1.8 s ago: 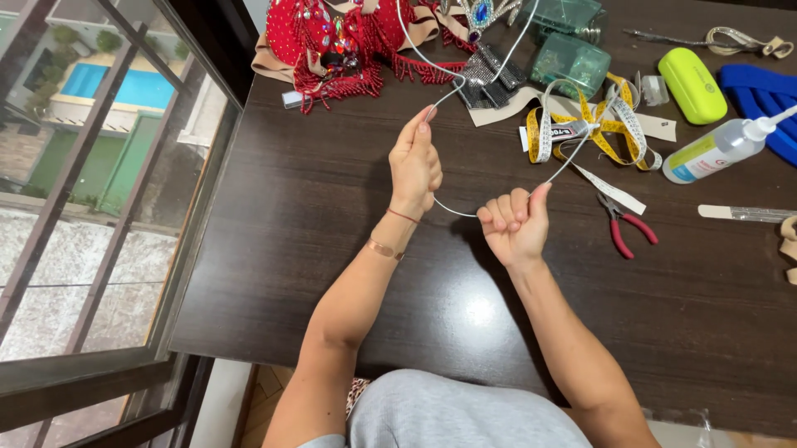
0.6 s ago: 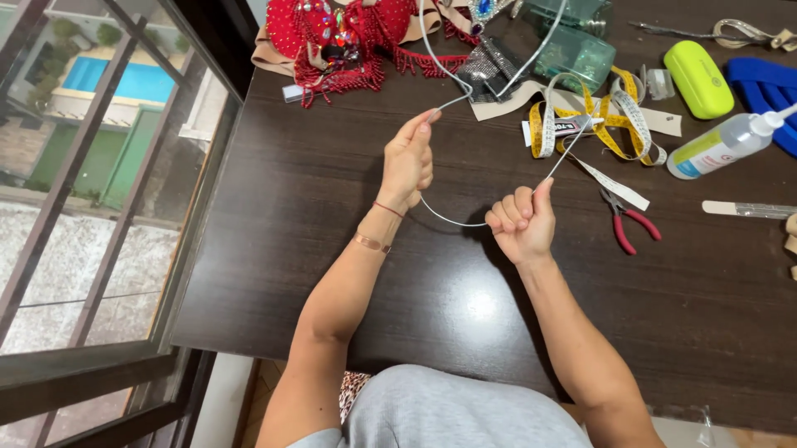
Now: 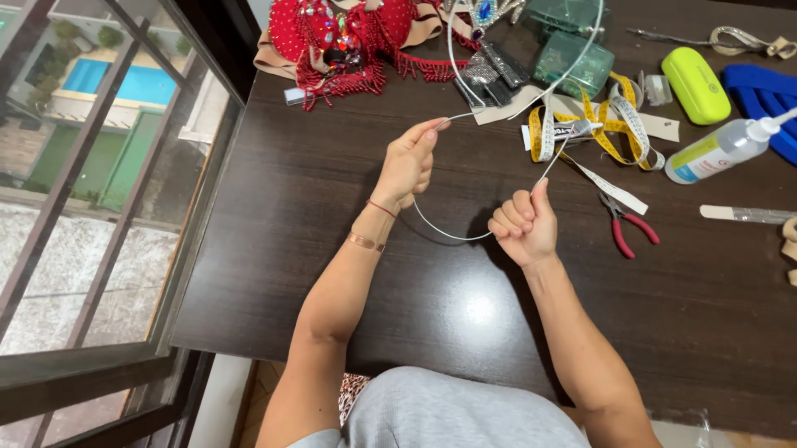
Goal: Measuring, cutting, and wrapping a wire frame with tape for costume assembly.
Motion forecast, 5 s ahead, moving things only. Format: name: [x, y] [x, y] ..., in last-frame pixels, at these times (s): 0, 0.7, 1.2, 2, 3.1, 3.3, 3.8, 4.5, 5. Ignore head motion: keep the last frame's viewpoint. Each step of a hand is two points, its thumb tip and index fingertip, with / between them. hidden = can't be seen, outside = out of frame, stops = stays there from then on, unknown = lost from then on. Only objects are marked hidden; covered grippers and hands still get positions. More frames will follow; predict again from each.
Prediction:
silver double-loop wire frame: [482, 108] [492, 130] [490, 142] [525, 132] [524, 151] [526, 154] [525, 162] [522, 132] [484, 169]
left hand: [431, 132]/[445, 119] [439, 142]/[455, 134] [436, 150]/[453, 142] [417, 126]/[430, 115] [416, 131]/[430, 124] [415, 131]/[429, 125] [417, 137]/[430, 132] [415, 167]/[428, 161] [474, 256]/[478, 252]
right hand: [545, 179]/[532, 219] [530, 182]/[524, 222] [524, 183]/[514, 219] [530, 180]/[504, 212] [527, 181]/[509, 220] [522, 182]/[507, 223] [521, 180]/[510, 223] [586, 137]/[584, 125] [495, 96]/[475, 91]

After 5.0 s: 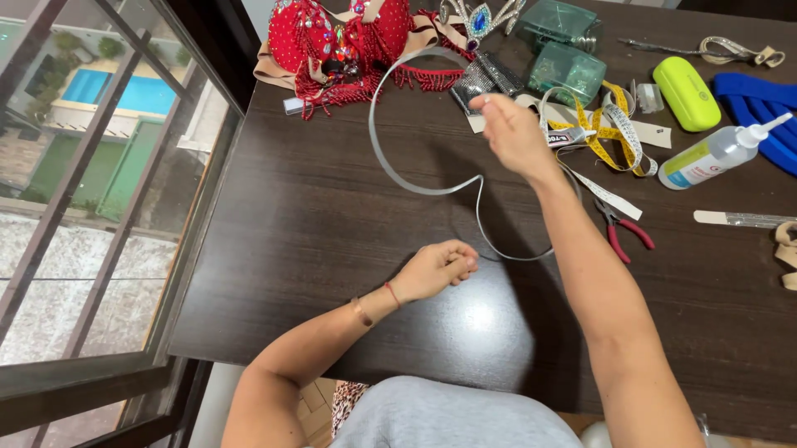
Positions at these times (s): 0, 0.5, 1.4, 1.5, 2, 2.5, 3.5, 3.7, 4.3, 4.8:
silver double-loop wire frame: [481, 177] [479, 205] [466, 199] [463, 198] [451, 196] [438, 196] [428, 192] [430, 189] [452, 167] [471, 152]
yellow and white measuring tape: [599, 132] [599, 132] [599, 132] [599, 132] [599, 132] [599, 132] [592, 133] [601, 135] [586, 155] [583, 163]
left hand: [471, 262]/[476, 259] [392, 162]/[389, 142] [384, 146]/[381, 130] [411, 168]/[408, 162] [451, 191]/[453, 197] [437, 192]/[441, 199] [429, 188]/[428, 199] [429, 186]/[431, 197] [445, 164]/[455, 164] [468, 146]/[472, 144]
right hand: [490, 106]/[471, 101] [433, 157]/[425, 157] [477, 221]/[474, 217] [473, 221]/[471, 217] [475, 231]/[473, 226] [536, 225]/[535, 223] [626, 155]/[626, 160] [645, 159]/[630, 141] [484, 232]/[480, 214] [493, 188]/[476, 187]

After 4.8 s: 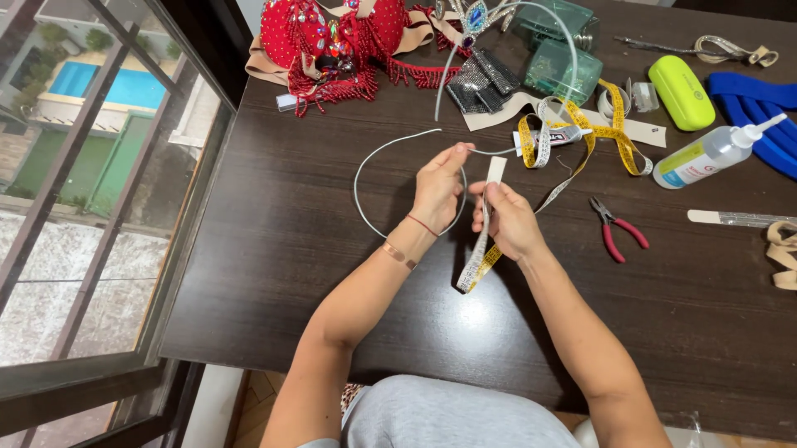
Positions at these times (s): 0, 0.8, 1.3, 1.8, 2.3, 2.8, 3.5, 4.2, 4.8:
silver double-loop wire frame: [467, 149] [499, 157] [497, 162] [493, 162] [492, 162] [491, 162] [491, 163] [493, 161] [500, 160]
left hand: [463, 143]/[468, 141] [492, 162]/[501, 155] [492, 169]/[504, 157] [487, 169]/[504, 156] [485, 171]/[501, 152] [484, 170]/[499, 152] [483, 170]/[501, 154] [481, 166]/[499, 155] [499, 180]/[502, 161]
right hand: [488, 185]/[472, 185] [507, 178]/[504, 181] [501, 185]/[493, 192] [497, 185]/[488, 193] [496, 185]/[487, 193] [495, 185]/[486, 193] [495, 185]/[485, 194] [498, 183]/[487, 193] [503, 179]/[497, 188]

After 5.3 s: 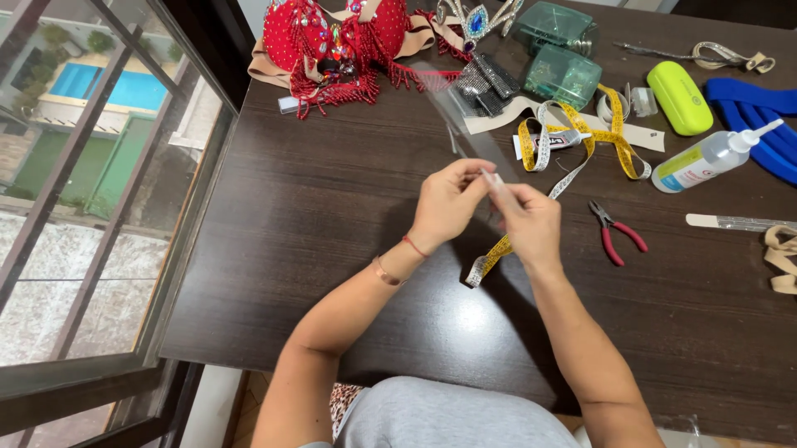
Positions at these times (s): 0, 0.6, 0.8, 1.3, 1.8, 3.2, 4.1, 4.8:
silver double-loop wire frame: [483, 171] [424, 186] [421, 185] [407, 170] [407, 177] [416, 158] [420, 140] [439, 144]
yellow and white measuring tape: [573, 172] [571, 173] [574, 174] [571, 174] [567, 176] [569, 184] [552, 181] [486, 216]
left hand: [485, 180]/[493, 165] [437, 189]/[438, 182] [431, 184]/[432, 178] [414, 173]/[399, 177] [466, 194]/[457, 185] [427, 137]/[422, 160] [518, 194]/[489, 184] [460, 179]/[441, 173]
right hand: [493, 183]/[491, 188] [452, 215]/[456, 220] [465, 222]/[469, 226] [469, 229]/[469, 239] [460, 226]/[470, 242] [495, 232]/[489, 234] [474, 233]/[486, 233] [488, 220]/[483, 214]

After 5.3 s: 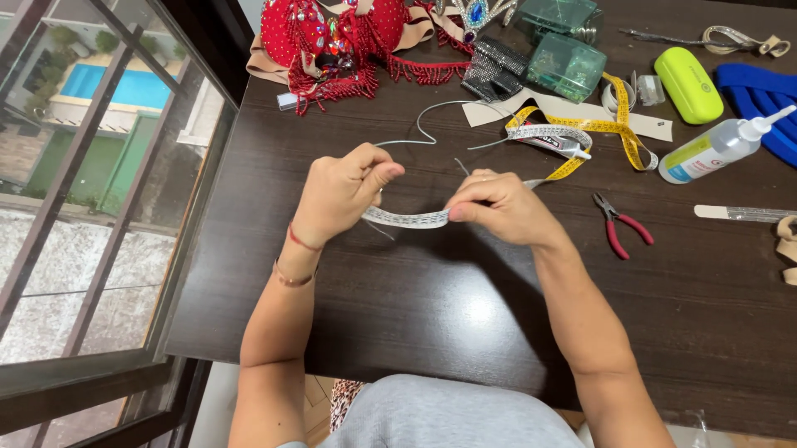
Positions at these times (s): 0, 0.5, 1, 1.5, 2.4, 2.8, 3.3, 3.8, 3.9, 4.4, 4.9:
silver double-loop wire frame: [435, 143] [436, 150] [435, 177] [460, 171] [477, 166] stops
yellow and white measuring tape: [442, 218] [508, 197] [495, 228] [425, 219] [446, 199] [446, 201] [446, 206] stops
left hand: [400, 168]/[389, 171] [435, 178]/[414, 173] [413, 223]/[399, 217] [406, 186]/[400, 185] [405, 164]/[403, 169] [406, 167]/[405, 172] [409, 173]/[407, 177] [409, 173]/[407, 178] [410, 174]/[408, 178] [423, 198]/[415, 192] [431, 212]/[426, 214]
right hand: [448, 213]/[445, 214] [417, 218]/[424, 222] [397, 257]/[399, 252] [429, 215]/[429, 215] [456, 196]/[453, 192] [456, 201]/[456, 195] [456, 203]/[457, 197] [454, 203]/[456, 196] [455, 203]/[455, 197] [447, 209]/[450, 203] [447, 205]/[443, 201]

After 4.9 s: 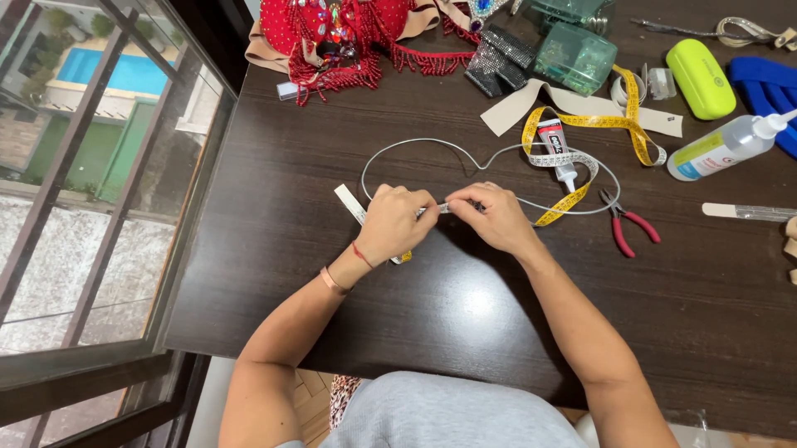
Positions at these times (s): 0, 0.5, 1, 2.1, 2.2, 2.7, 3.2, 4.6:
silver double-loop wire frame: [482, 168] [483, 167] [484, 167] [488, 167] [488, 166] [490, 166] [490, 167] [491, 181]
yellow and white measuring tape: [446, 207] [455, 205] [461, 204] [444, 205] [444, 204] [446, 203] [447, 205] [478, 222]
left hand: [435, 211]/[430, 213] [434, 206]/[429, 212] [435, 211]/[433, 214] [434, 225]/[424, 197] [440, 221]/[433, 196] [436, 206]/[435, 200] [430, 207]/[434, 202] [436, 228]/[429, 226]
right hand: [451, 204]/[447, 200] [454, 208]/[451, 198] [446, 205]/[451, 201] [448, 201]/[457, 197] [449, 200]/[457, 197] [450, 201]/[458, 197] [450, 203]/[458, 199] [459, 218]/[491, 181]

